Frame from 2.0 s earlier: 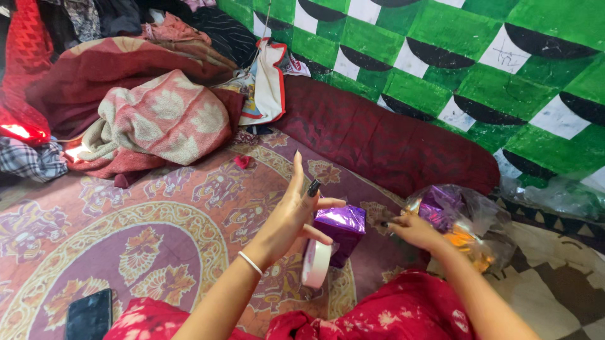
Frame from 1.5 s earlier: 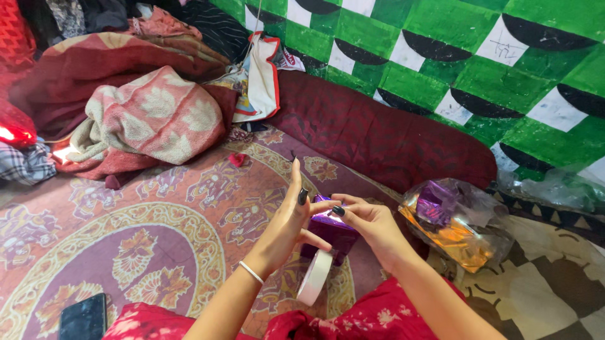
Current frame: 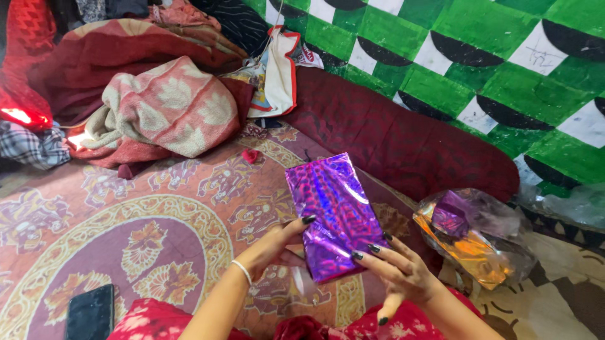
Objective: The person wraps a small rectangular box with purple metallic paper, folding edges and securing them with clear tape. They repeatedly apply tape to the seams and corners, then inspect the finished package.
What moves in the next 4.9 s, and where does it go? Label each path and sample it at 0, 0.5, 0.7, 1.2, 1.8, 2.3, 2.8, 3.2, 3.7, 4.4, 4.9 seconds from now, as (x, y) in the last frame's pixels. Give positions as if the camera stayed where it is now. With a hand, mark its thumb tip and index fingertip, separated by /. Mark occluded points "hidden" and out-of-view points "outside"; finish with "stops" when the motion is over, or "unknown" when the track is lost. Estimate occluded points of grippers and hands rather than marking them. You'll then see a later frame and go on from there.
purple foil-wrapped box: (335, 217) (344, 228) (349, 225) (350, 224) (347, 219) (314, 202) (309, 199) (310, 201) (301, 206) (310, 199) (317, 202)
roll of clear tape: (302, 281) (298, 299) (308, 287) (305, 290) (328, 291) (325, 270) (330, 259) (334, 252) (330, 258) (326, 266) (329, 280)
strip of clear tape: hidden (386, 213) (382, 217) (382, 219) (387, 181) (385, 193) (382, 208) (376, 209) (381, 196) (387, 178) (370, 173)
left hand: (302, 219)/(311, 227) (323, 237)/(324, 229) (326, 247)/(327, 226) (338, 254)/(332, 226) (329, 249)/(339, 250) (320, 230)/(329, 225) (332, 227)/(319, 211) (339, 237)/(321, 218) (336, 251)/(331, 234) (334, 236)/(315, 221) (330, 229)/(328, 223)
right hand: (373, 315)/(366, 281) (373, 229)/(375, 212) (375, 227)/(363, 215) (376, 228)/(362, 216) (362, 217)/(382, 186) (411, 206)/(396, 203) (395, 214)/(384, 215) (388, 217)/(378, 218) (382, 214)/(374, 231) (407, 204)/(403, 195) (374, 221)/(372, 206)

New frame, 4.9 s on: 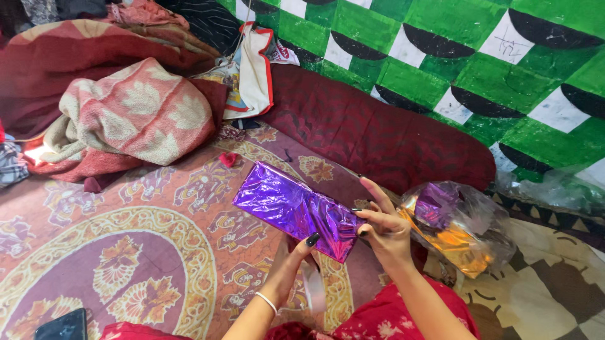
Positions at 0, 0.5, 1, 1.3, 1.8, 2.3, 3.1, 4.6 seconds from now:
purple foil-wrapped box: (298, 211) (295, 208) (298, 201) (323, 198) (317, 232) stops
roll of clear tape: (315, 292) (302, 279) (303, 287) (295, 271) (298, 259) (320, 258) (333, 266) (347, 279)
strip of clear tape: (350, 178) (339, 197) hidden hidden hidden hidden hidden hidden
left hand: (312, 238)/(311, 230) (309, 234)/(308, 225) (307, 224)/(313, 219) (287, 224)/(280, 206) (309, 230)/(280, 175) (314, 225)/(281, 154) (322, 229)/(291, 158) (337, 246)/(347, 231)
right hand: (357, 227)/(354, 211) (347, 212)/(344, 198) (328, 259)/(349, 191) (346, 221)/(378, 183) (328, 248)/(335, 222) (323, 262)/(311, 255) (329, 301)/(321, 292) (356, 246)/(358, 235)

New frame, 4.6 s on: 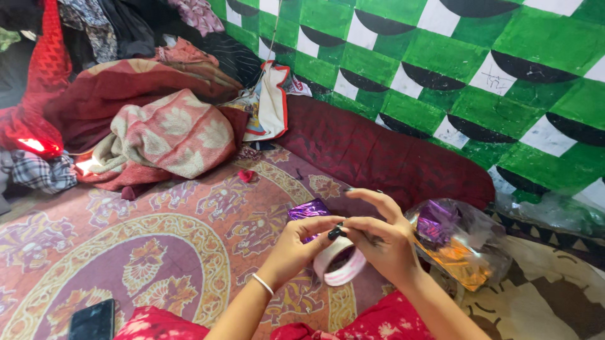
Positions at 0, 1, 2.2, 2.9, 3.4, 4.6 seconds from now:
roll of clear tape: (339, 261) (348, 262) (346, 251) (346, 243) (346, 243) hidden
left hand: (332, 235)/(341, 224) (343, 235)/(353, 232) (342, 243)/(354, 240) (338, 243)/(341, 224) (339, 237)/(351, 248) (290, 244)/(272, 209)
right hand: (347, 232)/(348, 222) (363, 228)/(359, 215) (392, 217)/(377, 227) (351, 267)/(343, 258) (344, 272)/(339, 260) (341, 249)/(356, 213)

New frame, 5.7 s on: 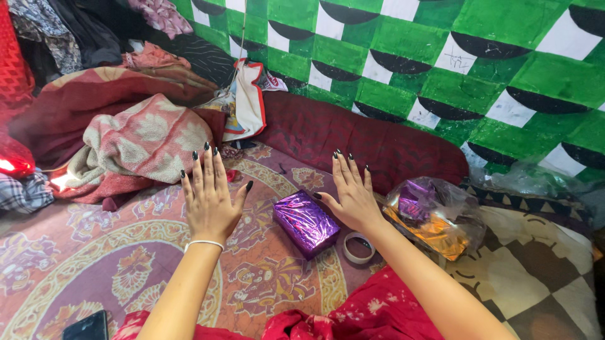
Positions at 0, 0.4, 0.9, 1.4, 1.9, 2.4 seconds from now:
left hand: (246, 185)/(214, 152) (253, 183)/(220, 150) (256, 179)/(222, 146) (253, 177)/(219, 146) (267, 201)/(245, 170) (262, 198)/(236, 167)
right hand: (319, 195)/(337, 157) (320, 194)/(336, 157) (318, 194)/(332, 157) (317, 194)/(331, 159) (300, 210)/(304, 179) (301, 211)/(307, 180)

